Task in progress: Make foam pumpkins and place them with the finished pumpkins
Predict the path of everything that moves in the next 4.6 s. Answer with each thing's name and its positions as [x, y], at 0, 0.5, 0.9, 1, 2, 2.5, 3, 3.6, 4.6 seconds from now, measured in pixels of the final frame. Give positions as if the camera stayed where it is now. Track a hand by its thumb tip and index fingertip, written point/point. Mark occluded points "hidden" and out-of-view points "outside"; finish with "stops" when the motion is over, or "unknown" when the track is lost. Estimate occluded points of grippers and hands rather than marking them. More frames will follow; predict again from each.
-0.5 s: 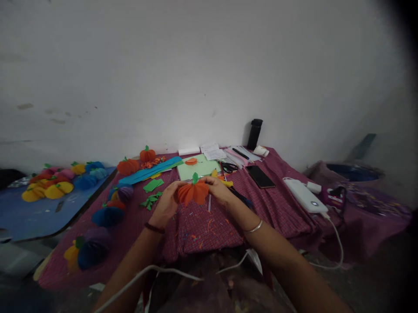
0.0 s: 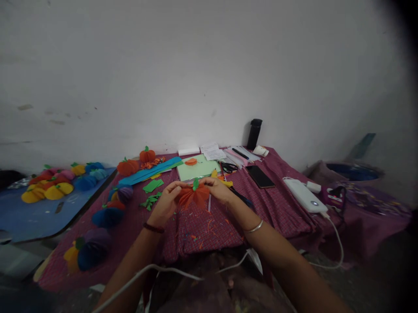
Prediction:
orange foam pumpkin with green stem: [194, 195] [194, 196] [183, 182] [184, 182] [191, 184] [192, 182] [190, 186] [190, 181] [190, 180]
left hand: [182, 188]/[186, 187] [192, 197]/[189, 197] [179, 186]/[178, 190] [180, 186]/[179, 190] [184, 187]/[181, 182] [189, 191]/[189, 191] [187, 191]/[190, 190] [186, 190]/[188, 194] [184, 188]/[187, 189]

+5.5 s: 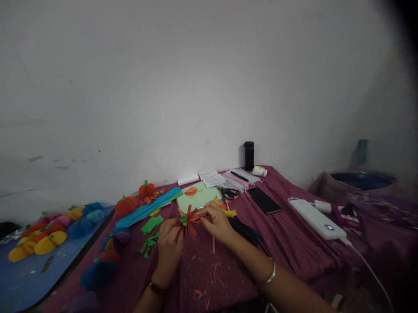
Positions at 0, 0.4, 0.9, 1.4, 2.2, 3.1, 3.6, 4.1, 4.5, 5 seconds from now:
orange foam pumpkin with green stem: [189, 220] [192, 225] [188, 220] [189, 221] [192, 225] [191, 220] [191, 221] [193, 226] [198, 231] [195, 234]
left hand: [181, 227]/[185, 230] [186, 229]/[191, 230] [180, 226]/[184, 228] [182, 227]/[186, 228] [185, 229]/[189, 229] [185, 229]/[188, 228] [185, 227]/[188, 228] [187, 229]/[190, 232] [192, 232]/[195, 236] [192, 235]/[195, 238]
right hand: [203, 218]/[199, 218] [198, 226]/[195, 227] [201, 218]/[198, 222] [201, 222]/[197, 222] [200, 223]/[198, 225] [204, 213]/[198, 209] [204, 216]/[199, 211] [204, 219]/[203, 220] [200, 226]/[202, 232] [200, 231]/[203, 235]

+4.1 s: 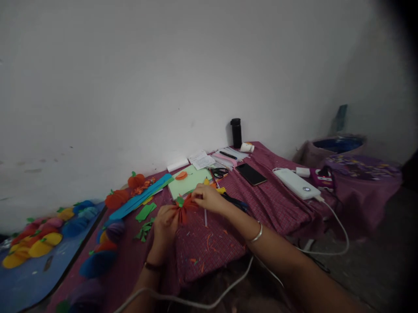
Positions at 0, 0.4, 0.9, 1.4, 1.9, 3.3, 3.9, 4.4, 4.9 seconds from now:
orange foam pumpkin with green stem: [184, 208] [189, 211] [186, 215] [182, 209] [185, 210] [185, 206] [184, 213] [183, 216] [193, 208]
left hand: [178, 212]/[181, 213] [183, 213]/[187, 216] [184, 216]/[187, 218] [177, 212]/[180, 218] [182, 213]/[185, 212] [171, 208]/[171, 203] [178, 210]/[177, 212] [177, 209]/[175, 214] unknown
right hand: [194, 200]/[193, 201] [191, 207]/[194, 212] [191, 211]/[194, 214] [189, 206]/[188, 206] [192, 209]/[190, 208] [190, 202]/[188, 204] [191, 209]/[189, 212] [190, 211]/[189, 213] [194, 203]/[194, 201]

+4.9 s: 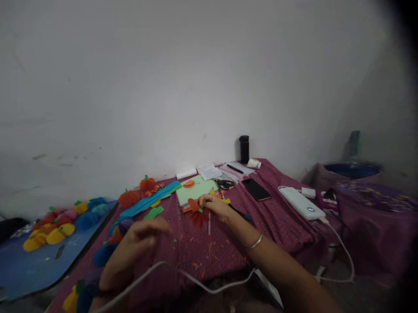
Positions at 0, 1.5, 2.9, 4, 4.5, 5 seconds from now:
orange foam pumpkin with green stem: [199, 212] [170, 170] [182, 180] [183, 194] [188, 196] [191, 196]
right hand: [200, 208]/[200, 206] [180, 168]/[179, 168] [192, 182]/[191, 181] [194, 198]/[192, 196] [195, 199]/[194, 199] [197, 194]/[197, 197]

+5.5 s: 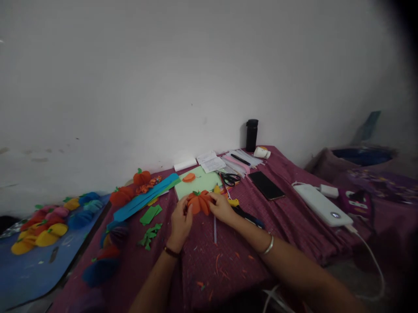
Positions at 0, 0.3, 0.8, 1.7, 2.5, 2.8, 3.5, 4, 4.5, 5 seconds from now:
left hand: [190, 207]/[188, 196] [191, 207]/[197, 208] [197, 208]/[198, 209] [199, 209]/[198, 208] [199, 209]/[199, 216] [198, 209]/[200, 213] [185, 206]/[181, 194] [176, 198]/[184, 202] [178, 199]/[186, 199] [194, 209]/[198, 210]

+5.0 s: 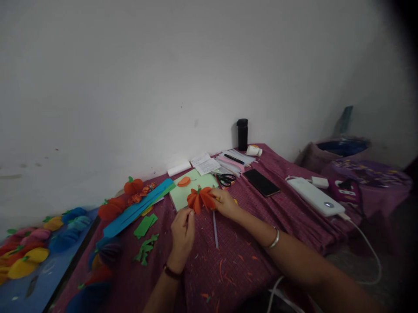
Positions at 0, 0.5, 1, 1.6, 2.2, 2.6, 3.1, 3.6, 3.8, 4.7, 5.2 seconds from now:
orange foam pumpkin with green stem: [201, 199] [201, 201] [200, 202] [200, 205] [197, 204] [196, 209] [198, 204] [197, 208] [197, 208] [199, 207] [196, 210]
left hand: [193, 214]/[197, 215] [196, 216]/[197, 213] [191, 219]/[195, 216] [185, 219]/[192, 207] [189, 214]/[184, 219] [195, 215]/[193, 213] [192, 218]/[194, 212] [194, 215]/[194, 217] [193, 216]/[197, 215] [191, 216]/[196, 220] [196, 216]/[196, 222]
right hand: [206, 197]/[207, 203] [206, 199]/[206, 205] [206, 201]/[206, 205] [205, 204]/[209, 208] [206, 203]/[205, 207] [203, 207]/[204, 211] [203, 204]/[207, 208] [203, 208]/[204, 212] [203, 209]/[202, 210] [203, 204]/[209, 209] [203, 211]/[202, 215]

